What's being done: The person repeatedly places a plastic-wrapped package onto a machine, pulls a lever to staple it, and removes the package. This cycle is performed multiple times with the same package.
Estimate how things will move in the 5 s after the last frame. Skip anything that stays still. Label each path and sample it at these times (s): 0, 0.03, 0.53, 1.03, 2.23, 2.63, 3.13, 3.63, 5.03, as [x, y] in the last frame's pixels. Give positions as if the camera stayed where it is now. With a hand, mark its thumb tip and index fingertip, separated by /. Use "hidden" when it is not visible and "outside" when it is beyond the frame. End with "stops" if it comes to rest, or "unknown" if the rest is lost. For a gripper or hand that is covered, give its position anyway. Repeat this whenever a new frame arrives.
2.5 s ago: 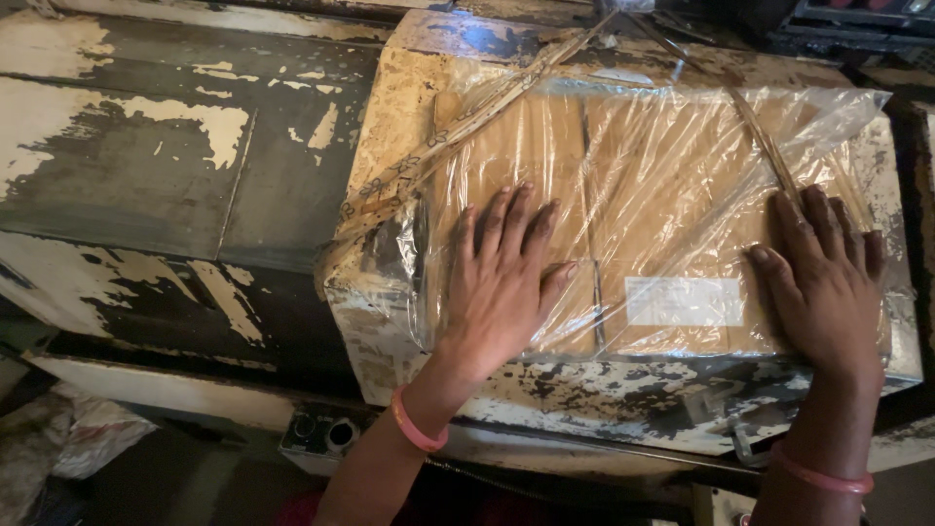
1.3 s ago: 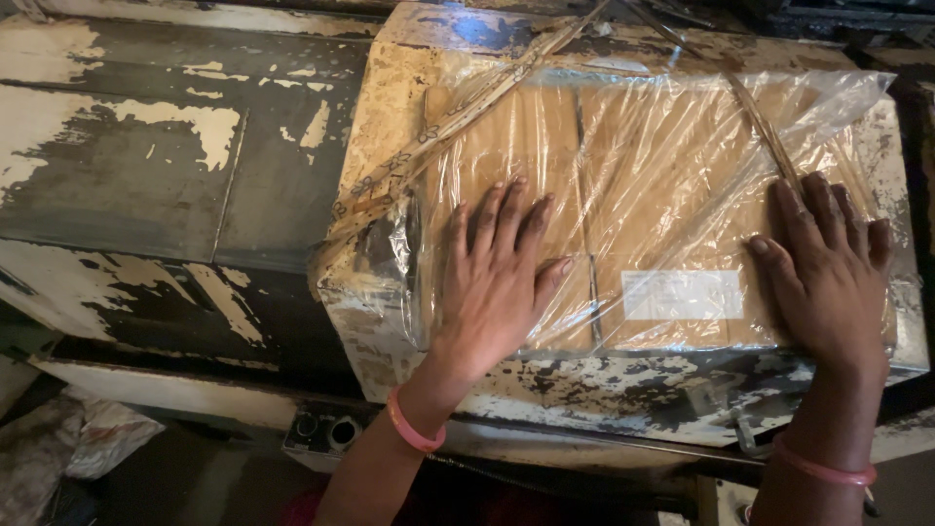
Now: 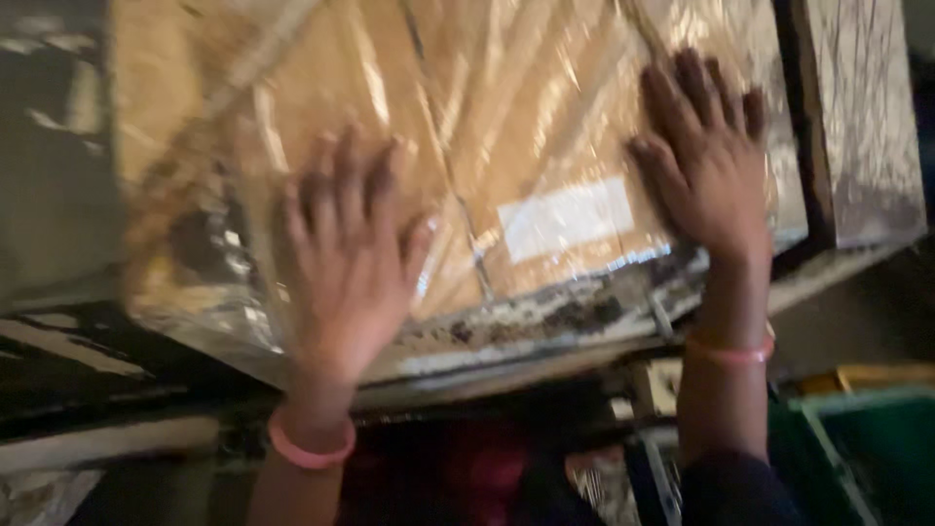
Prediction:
sliding machine door covered with plastic-wrapped cardboard: [475, 153] [475, 153] [475, 153] [475, 153] [468, 235] [311, 266] outside [26, 199] [101, 242]
thin steel rod: hidden hidden hidden hidden [773, 408] [731, 356] [515, 241] hidden hidden

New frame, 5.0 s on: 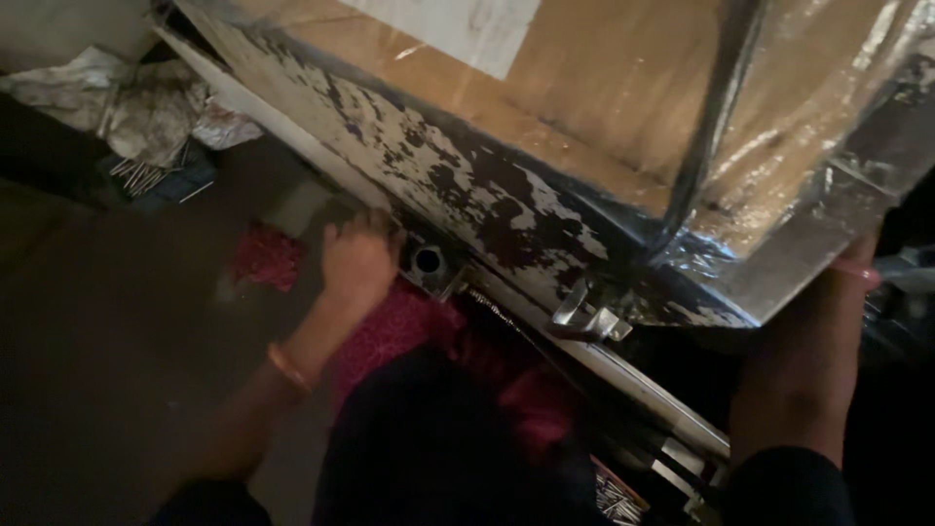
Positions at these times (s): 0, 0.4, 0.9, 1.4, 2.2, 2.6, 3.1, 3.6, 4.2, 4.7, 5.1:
sliding machine door covered with plastic-wrapped cardboard: [541, 88] [541, 88] [541, 88] [541, 88] [427, 4] [539, 189] [672, 285] [764, 260] outside stops
left hand: [398, 235]/[381, 222] [386, 240]/[381, 248] [390, 230]/[389, 240] [396, 236]/[376, 237] [575, 327]/[556, 261] [549, 333]/[540, 261] outside/[738, 433] outside [867, 221]/outside [851, 211]/[932, 77] [861, 228]/outside
right hand: [889, 106]/[846, 83] [903, 130]/[862, 103] [875, 54]/[860, 37] [889, 8]/[859, 4] [733, 289]/[737, 282] [756, 525]/[783, 522] outside outside outside outside outside

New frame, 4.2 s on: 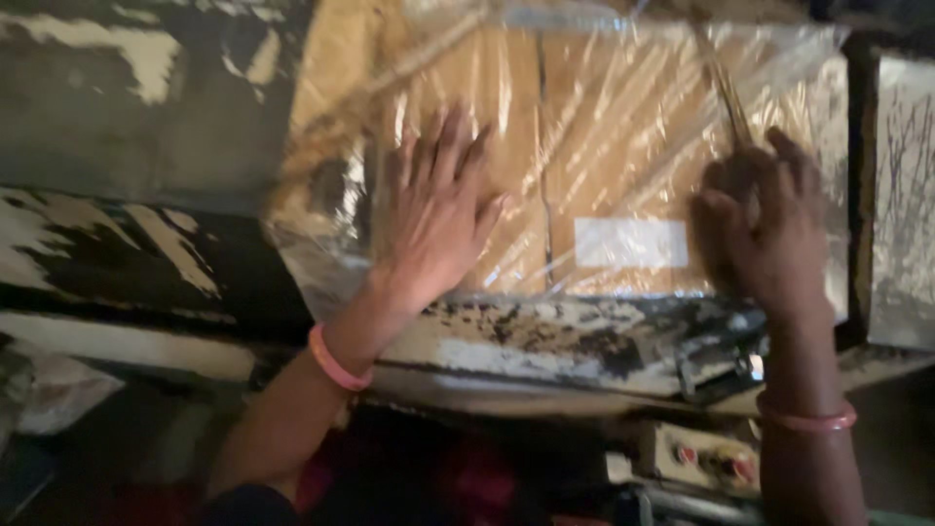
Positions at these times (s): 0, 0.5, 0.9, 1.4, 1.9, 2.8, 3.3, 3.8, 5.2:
right hand: [709, 193]/[745, 144] [690, 182]/[725, 126] [701, 182]/[734, 127] [702, 181]/[731, 123] [703, 180]/[734, 125] [701, 184]/[734, 128] [700, 184]/[729, 126] stops

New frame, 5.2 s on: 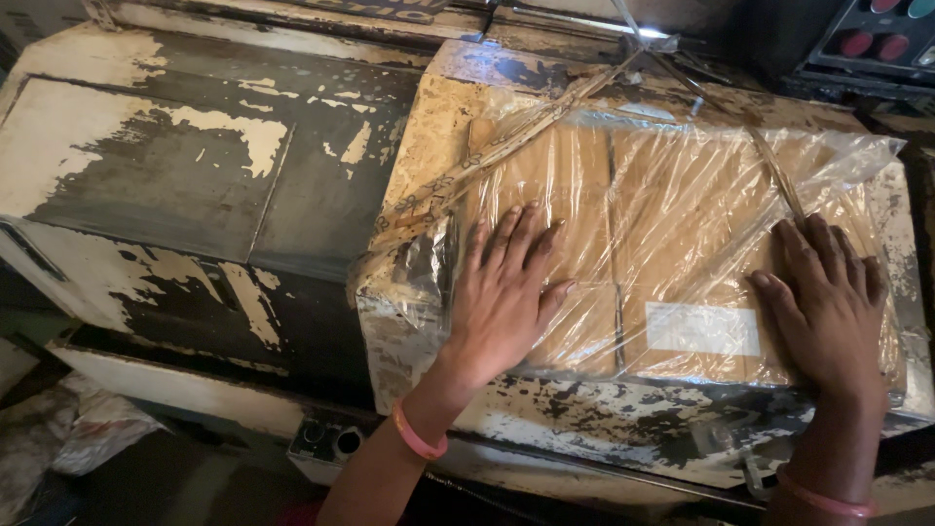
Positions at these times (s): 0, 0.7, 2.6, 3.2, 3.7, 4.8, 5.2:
sliding machine door covered with plastic-wrapped cardboard: [640, 254] [640, 254] [640, 254] [640, 254] [576, 373] [311, 258] [270, 224]
thin steel rod: hidden hidden hidden hidden hidden [620, 397] [570, 257]
left hand: [568, 281]/[551, 220] [567, 283]/[549, 220] [596, 383]/[565, 307] outside/[798, 498] outside [471, 427]/[463, 441] [450, 432]/[442, 452]
right hand: [762, 272]/[787, 219] [760, 275]/[787, 221] [789, 415]/[805, 394] outside outside [627, 393]/[614, 387] [571, 228]/[562, 226]

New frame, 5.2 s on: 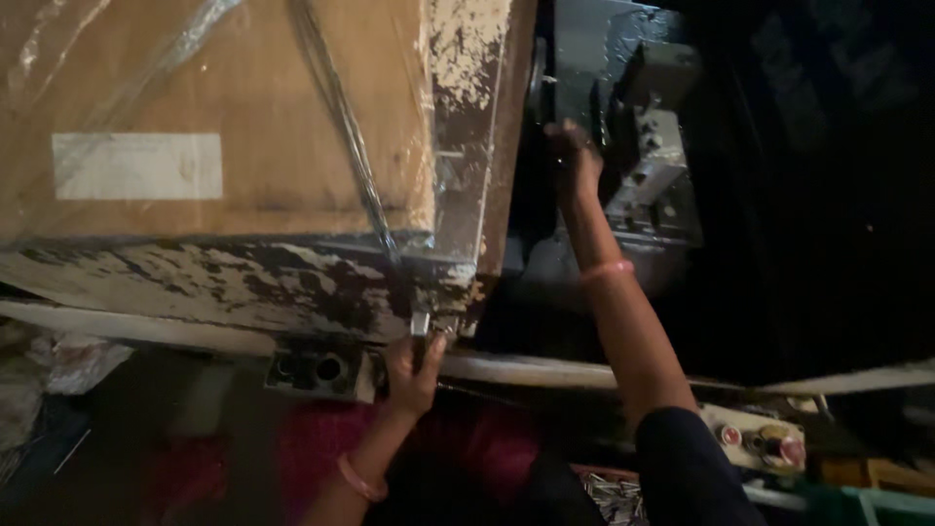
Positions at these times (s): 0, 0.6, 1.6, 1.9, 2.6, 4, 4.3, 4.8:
sliding machine door covered with plastic-wrapped cardboard: [175, 124] [186, 142] [326, 194] [326, 194] [326, 194] [342, 266] [381, 288] [506, 288]
thin steel rod: [564, 139] [565, 89] hidden hidden hidden hidden hidden hidden
left hand: [439, 340]/[432, 359] [436, 359]/[437, 363] [294, 352]/[285, 345] [296, 368]/[294, 375] [295, 341]/[306, 366] [414, 355]/[366, 307] [471, 364]/[419, 311] [712, 434]/[661, 363]
right hand: [565, 102]/[555, 100] [589, 42]/[575, 39] [570, 63]/[557, 61] [567, 63]/[552, 58] [539, 44]/[525, 39] [697, 387]/[699, 380] [725, 437]/[738, 435] [746, 440]/[757, 445]

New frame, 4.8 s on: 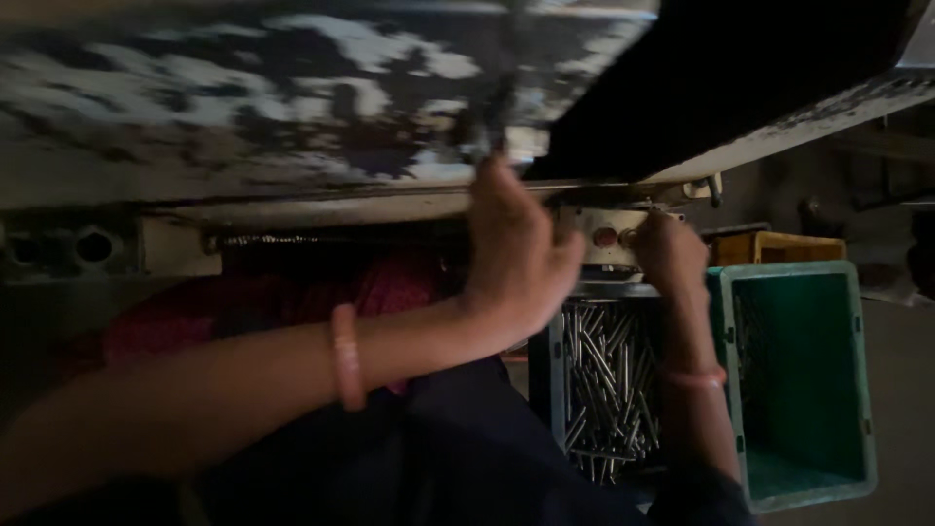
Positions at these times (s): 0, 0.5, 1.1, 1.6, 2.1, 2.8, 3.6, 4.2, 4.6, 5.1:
sliding machine door covered with plastic-wrapped cardboard: [278, 80] outside outside stops
left hand: [567, 233]/[511, 159] [655, 212]/[685, 141] outside outside outside outside outside outside outside outside
right hand: [633, 231]/[644, 234] [846, 251]/[855, 242] outside outside outside outside outside outside outside outside

